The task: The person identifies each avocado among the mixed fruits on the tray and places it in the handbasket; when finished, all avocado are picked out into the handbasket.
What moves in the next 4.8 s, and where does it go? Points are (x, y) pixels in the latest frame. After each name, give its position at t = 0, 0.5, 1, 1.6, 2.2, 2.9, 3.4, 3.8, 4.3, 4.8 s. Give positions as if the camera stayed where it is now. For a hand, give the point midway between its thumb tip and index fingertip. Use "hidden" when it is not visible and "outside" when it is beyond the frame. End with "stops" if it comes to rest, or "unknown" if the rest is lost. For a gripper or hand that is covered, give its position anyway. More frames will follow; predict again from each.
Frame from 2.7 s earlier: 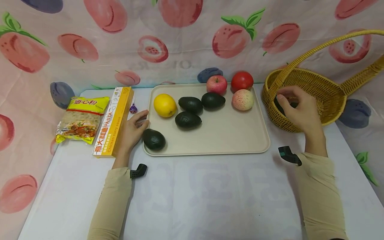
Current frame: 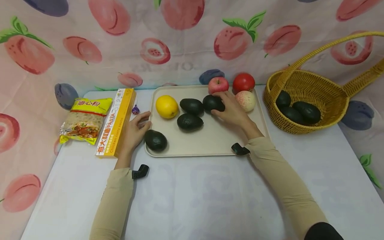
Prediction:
dark green avocado: (214, 104) (217, 101) (225, 99) (236, 95) (258, 89) (292, 81) (316, 79) (312, 79) (307, 75) (300, 77)
right hand: (213, 103) (218, 101) (227, 97) (240, 94) (263, 87) (301, 80) (325, 77) (321, 77) (314, 71) (304, 72)

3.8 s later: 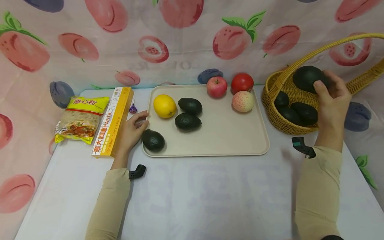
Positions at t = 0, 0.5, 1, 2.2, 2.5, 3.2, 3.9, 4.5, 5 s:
dark green avocado: (311, 79) (306, 75) (298, 77) (291, 84) (290, 86) (291, 88) (291, 91) stops
right hand: (320, 78) (313, 72) (303, 73) (290, 80) (290, 83) (294, 78) (299, 79) (288, 89) (283, 91)

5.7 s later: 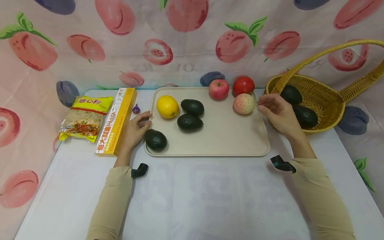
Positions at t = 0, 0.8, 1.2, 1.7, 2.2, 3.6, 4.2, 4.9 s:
dark green avocado: (190, 122) (190, 122) (190, 122) (190, 122) (190, 122) (196, 119) (208, 108) (224, 98)
right hand: (259, 104) (223, 116) (214, 120) (205, 121) (193, 122) (197, 118) (210, 108) (227, 98)

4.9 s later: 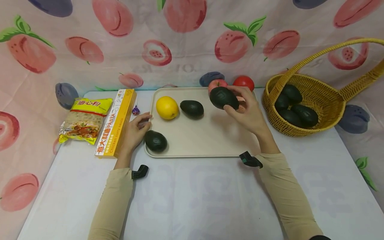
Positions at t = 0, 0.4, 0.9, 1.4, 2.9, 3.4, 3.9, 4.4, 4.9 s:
dark green avocado: (224, 99) (238, 93) (257, 87) (273, 84) (319, 83) (319, 87) (317, 88) (315, 88) (313, 92)
right hand: (227, 98) (241, 92) (260, 85) (279, 84) (325, 81) (323, 85) (323, 84) (319, 84) (317, 87)

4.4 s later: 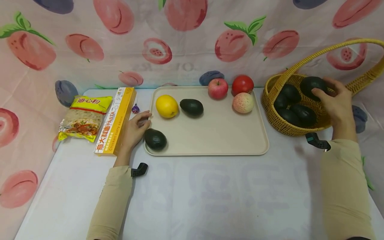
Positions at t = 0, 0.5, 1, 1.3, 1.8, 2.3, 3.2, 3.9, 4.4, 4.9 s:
dark green avocado: (314, 88) (312, 91) (313, 93) (310, 97) (308, 95) stops
right hand: (318, 84) (316, 87) (315, 89) (311, 91) (311, 92) (311, 92) (313, 88) (310, 93) (303, 98) (281, 104)

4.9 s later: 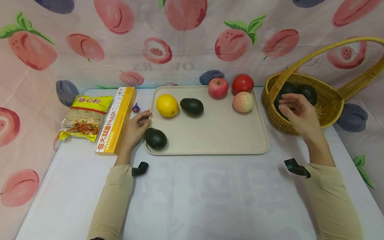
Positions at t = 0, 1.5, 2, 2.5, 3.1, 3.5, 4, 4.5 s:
dark green tapered avocado: (192, 106) (192, 106) (192, 106) (192, 106) (192, 106) (194, 107) (201, 105) (214, 102)
right hand: (281, 103) (240, 106) (222, 106) (209, 105) (197, 103) (197, 105) (204, 103) (216, 102)

